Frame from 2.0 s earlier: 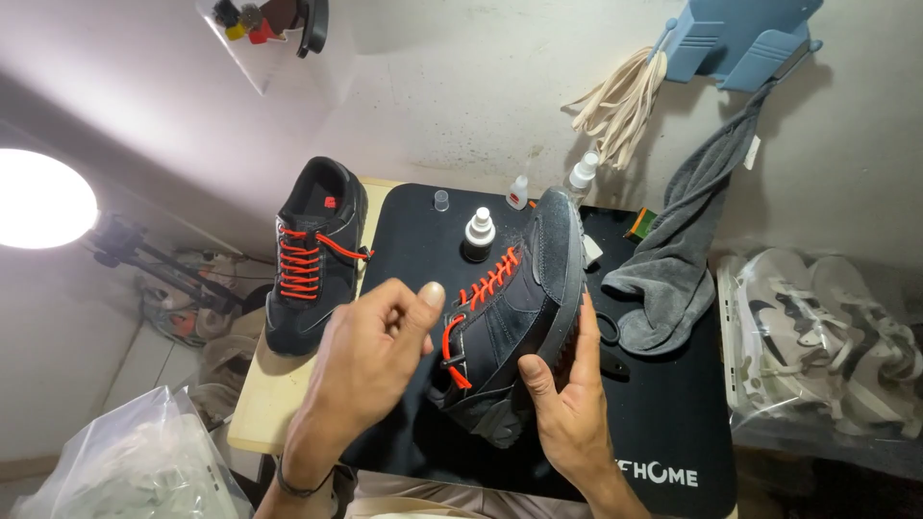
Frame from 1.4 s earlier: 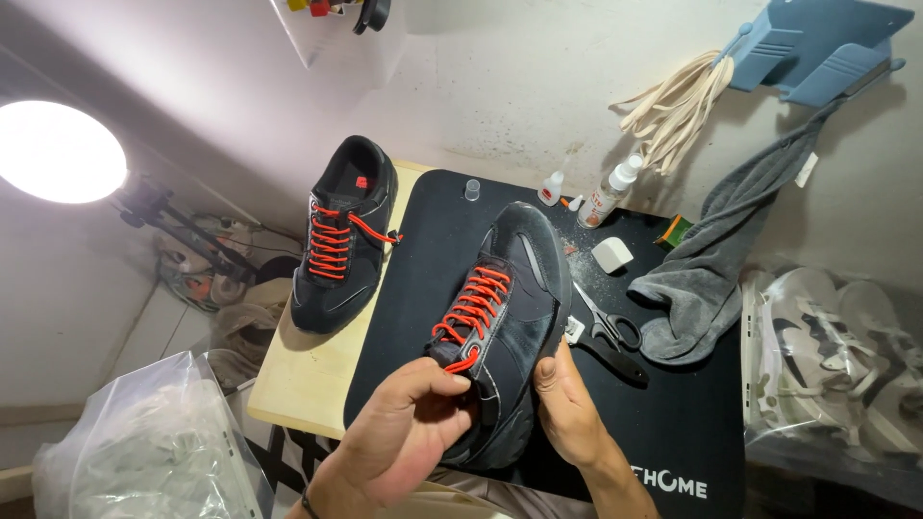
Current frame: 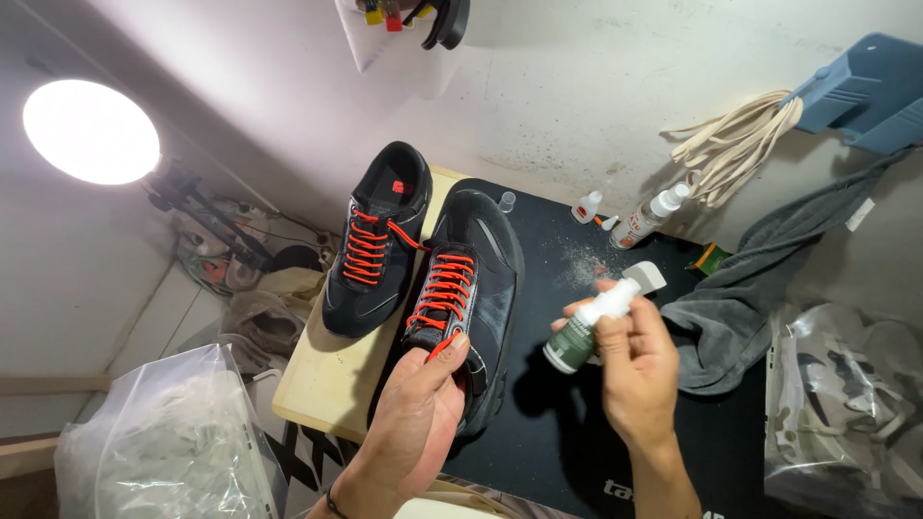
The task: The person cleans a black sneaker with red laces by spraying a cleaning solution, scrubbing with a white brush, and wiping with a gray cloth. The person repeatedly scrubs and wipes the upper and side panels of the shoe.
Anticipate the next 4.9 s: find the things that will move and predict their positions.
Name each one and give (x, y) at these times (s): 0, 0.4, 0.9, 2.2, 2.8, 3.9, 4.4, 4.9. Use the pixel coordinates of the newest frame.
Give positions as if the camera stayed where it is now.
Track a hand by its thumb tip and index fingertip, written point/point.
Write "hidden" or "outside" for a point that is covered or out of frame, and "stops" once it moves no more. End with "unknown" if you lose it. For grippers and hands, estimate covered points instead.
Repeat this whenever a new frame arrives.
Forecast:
black sneaker with red laces: (464, 303) (477, 309) (487, 310) (491, 316) (481, 308) (523, 347) (491, 328) (482, 338)
small dark spray bottle with white nozzle: (584, 332) (580, 361) (560, 356) (594, 293) (582, 275) stops
white brush with black handle: (620, 342) (620, 342) (620, 342) (620, 342) (620, 342) (613, 348) (667, 324) (558, 342)
left hand: (465, 338)/(477, 313) (480, 342)/(485, 339) (490, 337)/(479, 353) (467, 329)/(467, 334) (460, 330)/(468, 323) (495, 351)/(504, 367) (468, 375)/(480, 369) (477, 385)/(476, 341)
right hand: (602, 315)/(596, 287) (552, 358)/(581, 303) (535, 359)/(532, 309) (575, 298)/(611, 238) (630, 314)/(619, 303) (629, 387)/(638, 356) (658, 364)/(665, 346) (576, 371)/(581, 350)

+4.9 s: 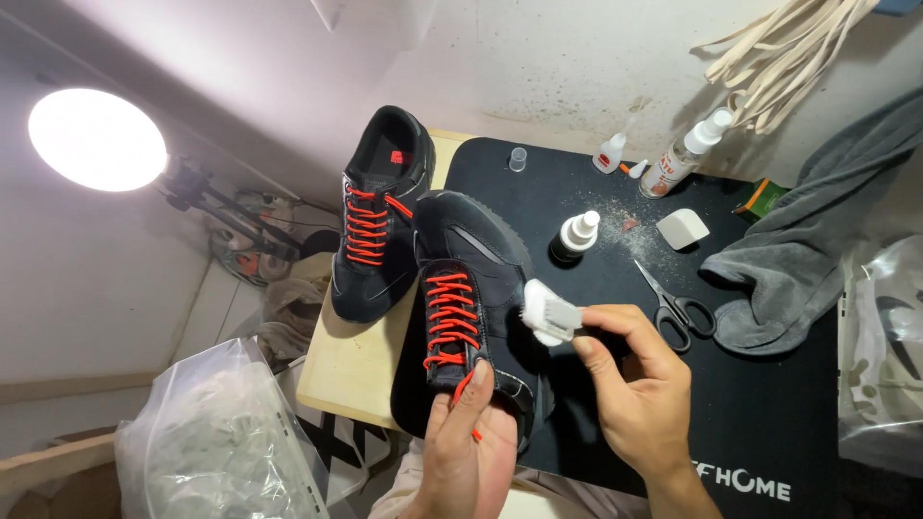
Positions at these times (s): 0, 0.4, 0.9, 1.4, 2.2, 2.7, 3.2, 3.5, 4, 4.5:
black sneaker with red laces: (476, 317) (489, 318) (486, 320) (494, 323) (496, 327) (505, 336) (507, 336) (498, 332) (504, 335) (489, 330)
white brush with black handle: (557, 316) (552, 338) (534, 332) (586, 336) (570, 339) (573, 336) (576, 333) (578, 331) (590, 333) (576, 360)
left hand: (471, 368)/(473, 320) (500, 381)/(483, 330) (508, 385)/(493, 335) (508, 395)/(488, 348) (508, 403)/(489, 360) (512, 372)/(497, 329) (503, 404)/(495, 359) (502, 404)/(488, 353) (497, 405)/(490, 356) (486, 401)/(483, 339)
right hand: (581, 345)/(584, 322) (581, 350)/(575, 334) (568, 347)/(564, 331) (615, 351)/(613, 339) (608, 344)/(608, 329) unknown

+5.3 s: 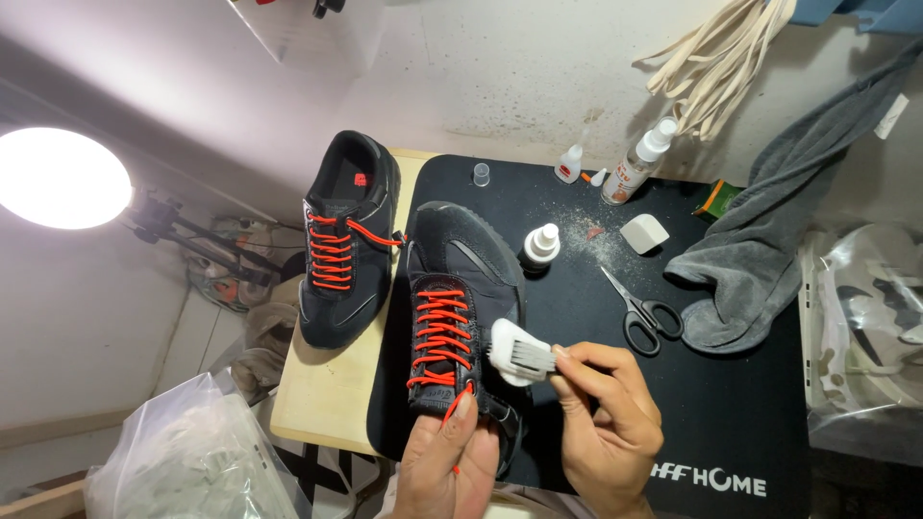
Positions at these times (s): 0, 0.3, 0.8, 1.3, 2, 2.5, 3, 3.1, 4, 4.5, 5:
black sneaker with red laces: (461, 332) (451, 332) (455, 335) (461, 337) (469, 350) (467, 368) (475, 373) stops
white brush with black handle: (525, 356) (532, 370) (527, 369) (516, 371) (547, 329) (561, 338) (563, 333) (547, 346) (562, 343) (549, 340) (541, 348)
left hand: (467, 399)/(465, 345) (455, 403)/(461, 345) (457, 400)/(465, 354) (467, 411)/(460, 355) (456, 399)/(482, 366) (444, 394)/(475, 385) (459, 391)/(443, 417) (462, 395)/(450, 413) (454, 392)/(480, 372) (449, 386)/(479, 364) (450, 388)/(485, 357)
right hand: (558, 373)/(556, 354) (554, 384)/(552, 370) (553, 386)/(551, 369) (546, 381)/(543, 369) (576, 354)/(576, 336) (575, 365)/(576, 345) (593, 363)/(590, 342) (577, 373)/(574, 351) (568, 374)/(565, 355) (578, 349)/(564, 335) (583, 342)/(563, 331)

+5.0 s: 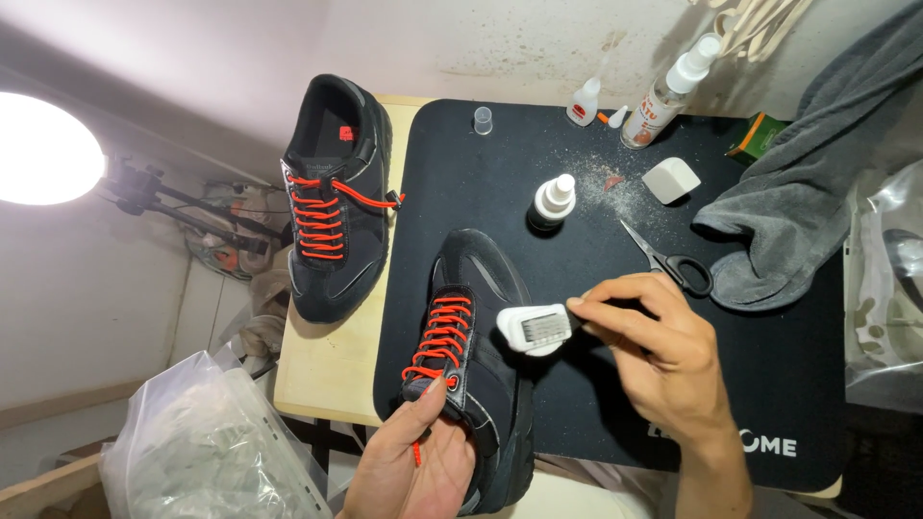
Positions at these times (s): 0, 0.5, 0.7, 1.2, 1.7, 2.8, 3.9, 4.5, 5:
black sneaker with red laces: (473, 360) hidden hidden hidden (467, 358) (471, 367) (436, 280) (486, 268) (504, 267)
white brush with black handle: (539, 329) (532, 327) (515, 368) (489, 357) (496, 338) (590, 324) (758, 84) (768, 84) (694, 128)
right hand: (585, 321)/(563, 310) (547, 358)/(528, 338) (541, 365)/(526, 342) (535, 377)/(523, 351) (529, 370)/(517, 344) (603, 377)/(602, 352) (770, 208)/(746, 169) (813, 177)/(816, 123) (814, 148)/(827, 95)

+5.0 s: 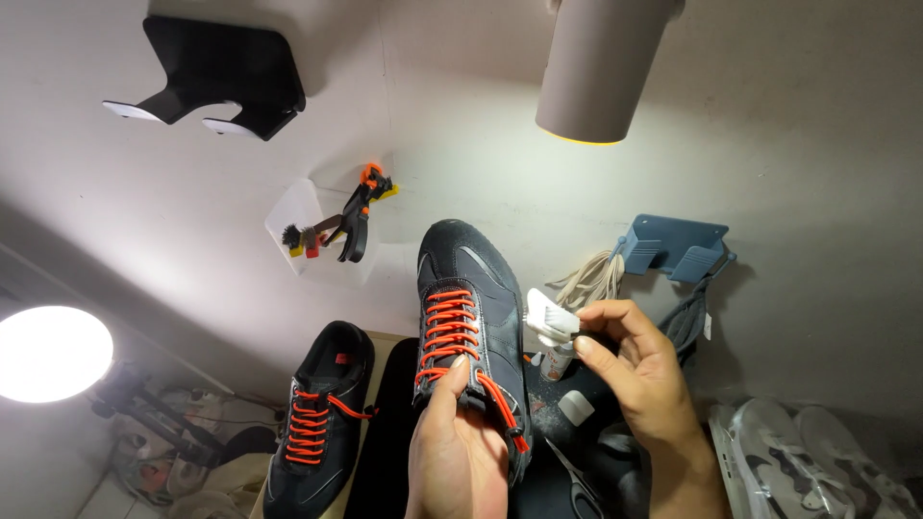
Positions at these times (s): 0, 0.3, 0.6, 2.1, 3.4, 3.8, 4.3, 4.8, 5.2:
black sneaker with red laces: (470, 343) (478, 332) (481, 321) (496, 338) (491, 334) (473, 344) (452, 368) (443, 377) (445, 377)
white brush with black handle: (555, 319) (552, 325) (530, 338) (601, 292) (563, 329) (541, 323) (498, 362) (511, 334) (497, 364)
left hand: (470, 327)/(492, 319) (477, 328)/(497, 325) (489, 311)/(507, 309) (467, 352)/(483, 352) (485, 341)/(503, 346) (461, 365)/(479, 369) (426, 386)/(462, 370) (423, 389)/(466, 377) (413, 392)/(456, 378)
right hand: (604, 329)/(602, 308) (602, 323)/(600, 303) (586, 325)/(585, 307) (609, 323)/(610, 307) (600, 333)/(600, 318) (571, 333)/(571, 321) (529, 362)/(528, 344) (540, 328)/(537, 315) (544, 327)/(542, 313)

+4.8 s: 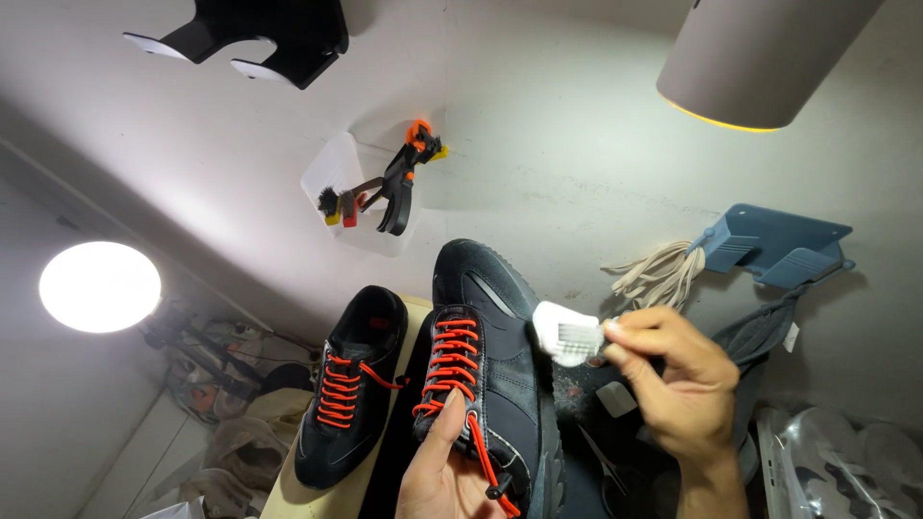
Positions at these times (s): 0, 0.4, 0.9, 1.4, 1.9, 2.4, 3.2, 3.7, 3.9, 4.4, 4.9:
white brush with black handle: (571, 336) (551, 367) (600, 329) (577, 339) (585, 331) (577, 370) (535, 398) (547, 363) (518, 377) (590, 340) (544, 358)
left hand: (464, 387)/(513, 376) (454, 390)/(501, 375) (445, 394)/(496, 383) (453, 399)/(499, 389) (448, 396)/(493, 378) (447, 395)/(492, 393) (427, 393)/(478, 365) (439, 401)/(498, 389) (439, 405)/(503, 385) (428, 391)/(493, 368) (438, 392)/(493, 373)
right hand: (606, 333)/(607, 319) (612, 330)/(611, 315) (632, 340)/(633, 324) (614, 339)/(615, 325) (618, 334)/(619, 317) (613, 363)/(609, 344) (580, 395)/(568, 374) (582, 364)/(582, 341) (557, 377)/(556, 356) (626, 346)/(622, 332) (582, 359)/(579, 343)

